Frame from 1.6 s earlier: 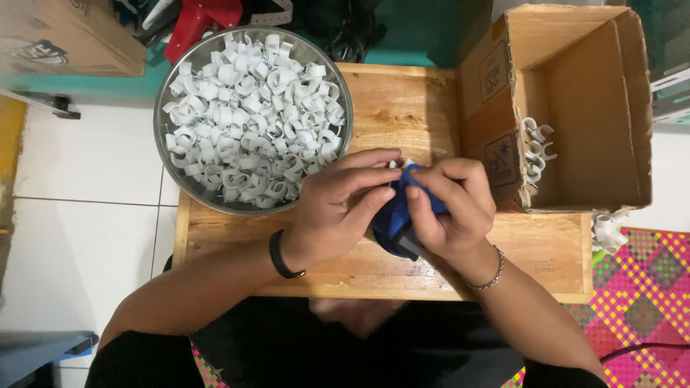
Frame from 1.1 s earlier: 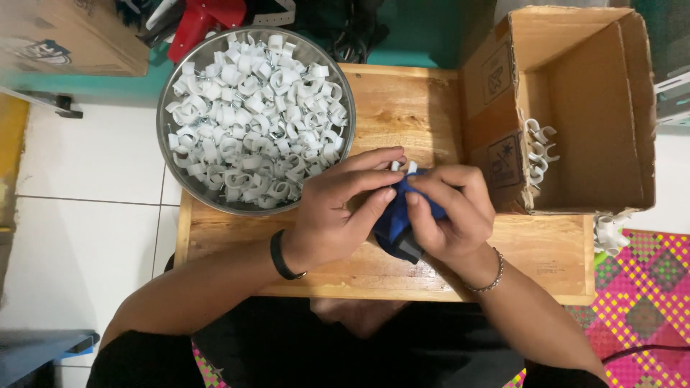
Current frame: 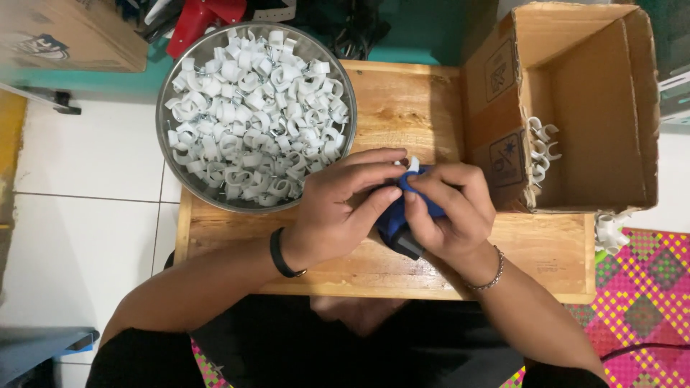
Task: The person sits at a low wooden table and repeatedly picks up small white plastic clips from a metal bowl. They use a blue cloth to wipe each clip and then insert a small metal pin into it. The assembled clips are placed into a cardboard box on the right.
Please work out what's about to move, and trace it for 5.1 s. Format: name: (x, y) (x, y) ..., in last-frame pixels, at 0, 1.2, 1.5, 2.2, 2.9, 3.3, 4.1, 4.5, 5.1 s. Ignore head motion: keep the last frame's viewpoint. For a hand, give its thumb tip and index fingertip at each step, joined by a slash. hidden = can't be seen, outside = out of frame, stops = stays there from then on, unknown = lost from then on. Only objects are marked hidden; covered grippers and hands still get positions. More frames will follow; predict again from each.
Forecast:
right hand: (408, 188)/(411, 179) (418, 181)/(421, 168) (409, 191)/(411, 180) (427, 171)/(431, 163) (421, 185)/(425, 176) (427, 179)/(428, 170) (414, 189)/(416, 178) (411, 192)/(407, 179) (406, 182)/(406, 178)

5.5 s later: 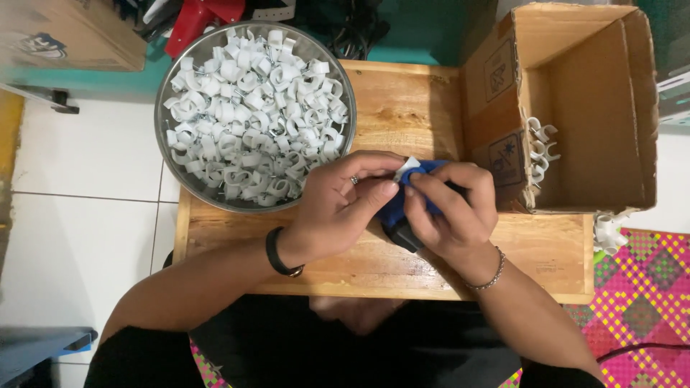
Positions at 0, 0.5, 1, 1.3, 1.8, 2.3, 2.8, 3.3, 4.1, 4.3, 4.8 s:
white plastic clip with metal pin: (408, 167) (405, 171) (398, 171) (401, 178) (399, 173) (398, 168) (398, 170) (400, 181) (397, 174) stops
left hand: (394, 181)/(403, 159) (402, 193)/(404, 161) (391, 176)/(396, 163) (396, 184)/(398, 174) (396, 178)/(395, 172) (391, 173)/(392, 166) (392, 175)/(394, 171) (397, 186)/(400, 184) (395, 180)/(400, 177) (391, 174)/(393, 171) (392, 174)/(396, 174)

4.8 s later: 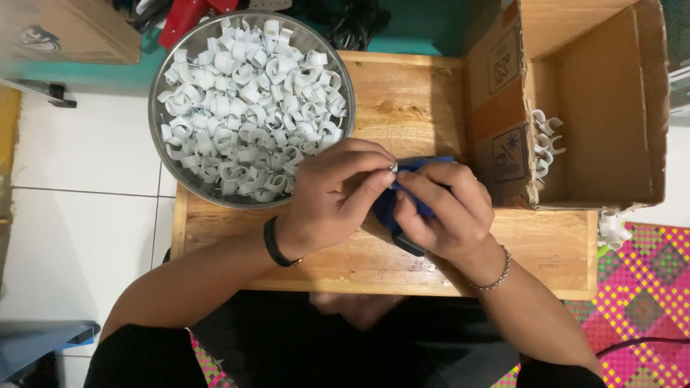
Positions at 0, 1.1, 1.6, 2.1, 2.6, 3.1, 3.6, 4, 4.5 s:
white plastic clip with metal pin: (394, 168) (393, 174) (391, 184) (389, 168) (393, 170) (402, 167) stops
left hand: (389, 169)/(394, 169) (389, 172)/(396, 172) (390, 174)/(397, 171) (382, 169)/(382, 167) (385, 175)/(384, 176) (391, 180)/(396, 173) stops
right hand: (403, 184)/(401, 178) (401, 185)/(402, 179) (403, 182)/(417, 173) (395, 188)/(406, 180) (401, 184)/(413, 176) (413, 174)/(426, 168) (403, 180)/(404, 175) (410, 174)/(413, 168) (413, 176)/(420, 169)

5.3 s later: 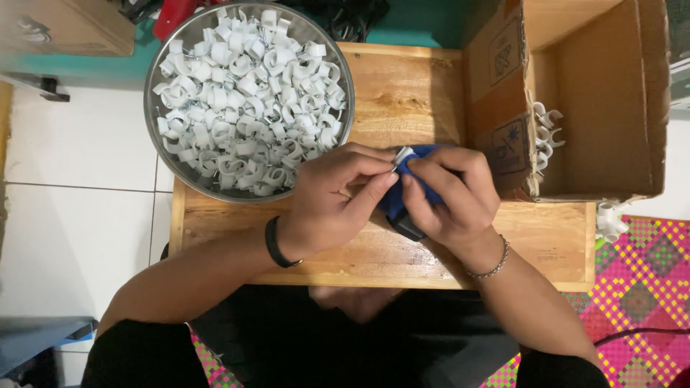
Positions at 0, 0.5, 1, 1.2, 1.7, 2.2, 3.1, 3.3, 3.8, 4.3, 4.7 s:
white plastic clip with metal pin: (403, 155) (402, 156) (401, 163) (397, 163) (399, 168) (400, 167) (399, 170) (400, 171) (400, 166) (403, 168) (407, 174)
blue cloth with dark trim: (408, 191) (407, 190) (404, 191) (402, 193) (404, 202) (401, 208) (405, 207) (406, 207) (403, 206) (405, 206) (409, 204)
left hand: (389, 174)/(394, 167) (377, 159)/(387, 155) (386, 164)/(389, 168) (389, 166)/(387, 172) (398, 178)/(405, 151) (401, 176)/(405, 148) (401, 180)/(406, 154) stops
right hand: (406, 170)/(409, 162) (402, 173)/(397, 179) (398, 183)/(398, 177) (405, 173)/(405, 164) (414, 173)/(416, 164) (412, 177)/(411, 168) (418, 182)/(418, 172) (419, 176)/(419, 166) (412, 178)/(415, 169) (408, 186)/(419, 170) (423, 171)/(424, 161)

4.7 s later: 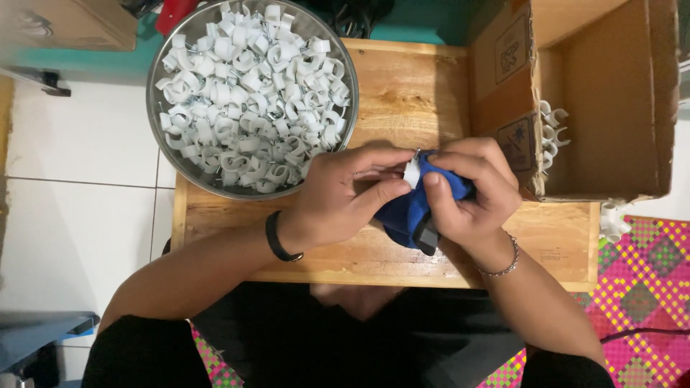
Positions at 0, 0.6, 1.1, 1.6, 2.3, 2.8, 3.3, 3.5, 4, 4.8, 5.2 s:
white plastic clip with metal pin: (412, 172) (406, 159) (402, 164) (403, 168) (403, 169) (395, 143) (409, 161) (408, 162) (405, 169) (403, 162) (406, 158)
blue cloth with dark trim: (414, 203) (406, 204) (409, 200) (410, 203) (412, 201) (401, 196) (421, 190) (424, 195) (423, 198) (424, 187) (427, 184)
left hand: (406, 183)/(411, 149) (403, 172)/(407, 141) (398, 168)/(411, 142) (401, 171)/(413, 149) (404, 176)/(411, 149) (388, 158)/(399, 126) (410, 174)/(412, 141) (411, 182)/(414, 148) (415, 186)/(414, 149) (412, 180)/(407, 140) (414, 176)/(408, 138)
right hand: (428, 170)/(429, 159) (415, 180)/(416, 171) (421, 158)/(426, 150) (418, 165)/(421, 157) (415, 172)/(432, 160) (405, 175)/(397, 158) (424, 174)/(421, 159) (422, 185)/(419, 170) (427, 174)/(419, 161) (424, 169)/(418, 152) (425, 177)/(427, 158)

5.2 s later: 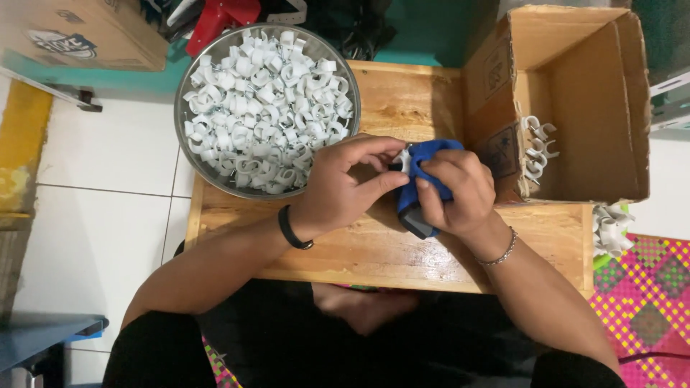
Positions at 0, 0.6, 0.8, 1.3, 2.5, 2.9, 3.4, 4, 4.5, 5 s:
blue cloth with dark trim: (422, 185) (414, 184) (418, 186) (416, 189) (416, 197) (414, 199) (412, 200) (416, 196) (415, 195) (419, 200)
left hand: (409, 177)/(403, 143) (401, 167)/(399, 138) (401, 166)/(397, 139) (400, 172)/(401, 145) (398, 177)/(410, 149) (398, 174)/(407, 149) (397, 173)/(413, 147) (394, 165)/(401, 132) (399, 175)/(409, 139) (403, 176)/(409, 139)
right hand: (420, 179)/(421, 162) (407, 181)/(409, 165) (421, 183)/(423, 166) (413, 185)/(412, 170) (424, 167)/(417, 159) (426, 162)/(420, 155) (407, 180)/(403, 170) (412, 175)/(408, 164) (414, 178)/(407, 167) (417, 175)/(412, 161)

